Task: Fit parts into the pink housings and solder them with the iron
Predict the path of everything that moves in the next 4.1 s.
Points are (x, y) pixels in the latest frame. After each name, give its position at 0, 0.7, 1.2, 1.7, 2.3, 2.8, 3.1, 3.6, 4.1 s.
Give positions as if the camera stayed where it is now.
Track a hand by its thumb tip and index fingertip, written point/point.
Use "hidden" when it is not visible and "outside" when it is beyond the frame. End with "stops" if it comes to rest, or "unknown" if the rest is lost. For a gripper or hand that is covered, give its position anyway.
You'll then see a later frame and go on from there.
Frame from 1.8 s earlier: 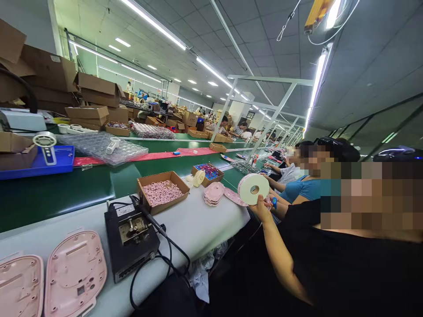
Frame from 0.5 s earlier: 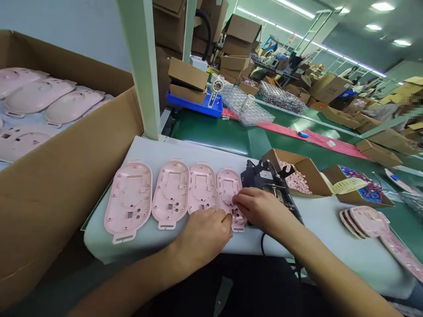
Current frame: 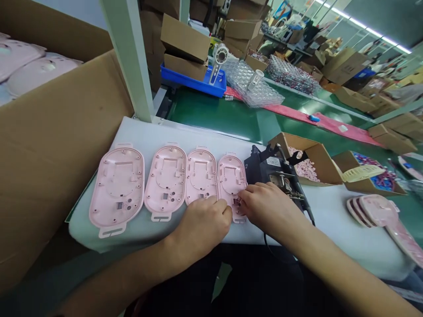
left hand: (221, 212)/(222, 221) (219, 211)/(222, 221) (217, 212)/(221, 222) (226, 223)/(227, 226) (236, 228)/(237, 219) (243, 222)/(241, 215) (239, 217)/(240, 217) (242, 222)/(239, 216) (245, 234)/(241, 214)
right hand: (247, 200)/(247, 206) (244, 201)/(247, 205) (246, 199)/(249, 207) (250, 201)/(250, 205) (254, 202)/(250, 205) (252, 199)/(252, 206) (254, 198)/(253, 206) (244, 197)/(249, 194) (244, 189)/(229, 182)

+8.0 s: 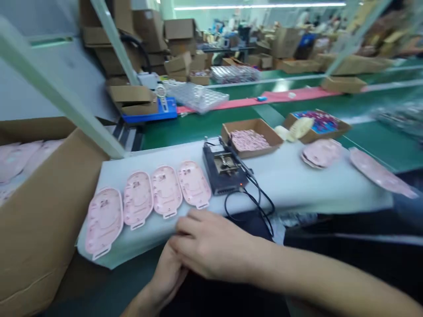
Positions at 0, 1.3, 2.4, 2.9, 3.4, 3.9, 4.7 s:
left hand: (199, 233)/(194, 250) (186, 188)/(180, 178) (185, 186)/(184, 173) (154, 216)/(157, 183) (130, 232)/(137, 204) (104, 223)/(103, 214) (124, 205)/(126, 197)
right hand: (172, 262)/(175, 254) (184, 167)/(180, 168) (186, 171)/(180, 169) (150, 207)/(146, 209) (130, 221)/(120, 227) (104, 216)/(111, 212) (127, 181)/(126, 182)

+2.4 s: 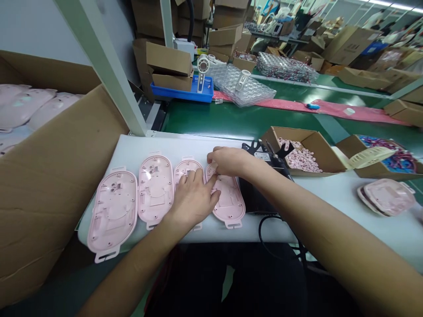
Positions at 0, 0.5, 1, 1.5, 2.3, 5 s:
left hand: (217, 190)/(217, 173) (189, 232)/(191, 181) (156, 248)/(167, 207) (123, 227)/(124, 215) (142, 194)/(144, 184) unknown
right hand: (218, 171)/(209, 165) (190, 223)/(181, 221) (161, 238)/(146, 243) (124, 218)/(131, 209) (149, 166)/(145, 165) outside/(410, 303)

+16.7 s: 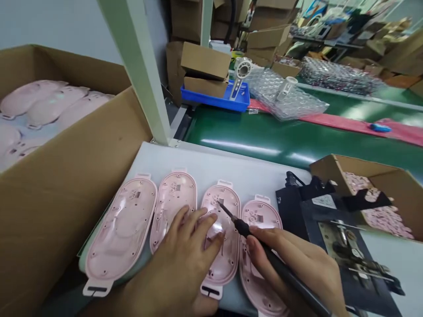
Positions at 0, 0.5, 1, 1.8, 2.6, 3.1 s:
black soldering iron: (274, 261) (254, 230) (226, 225) (223, 227) (221, 224) (227, 228)
left hand: (224, 298)/(226, 236) outside/(202, 231) (177, 275)/(177, 226) (175, 271)/(177, 225) (174, 271)/(177, 225) (175, 276)/(177, 227)
right hand: (256, 241)/(252, 235) (219, 212)/(224, 200) (205, 201)/(209, 208) (201, 206)/(203, 211) (198, 205)/(199, 210) (201, 203)/(206, 205)

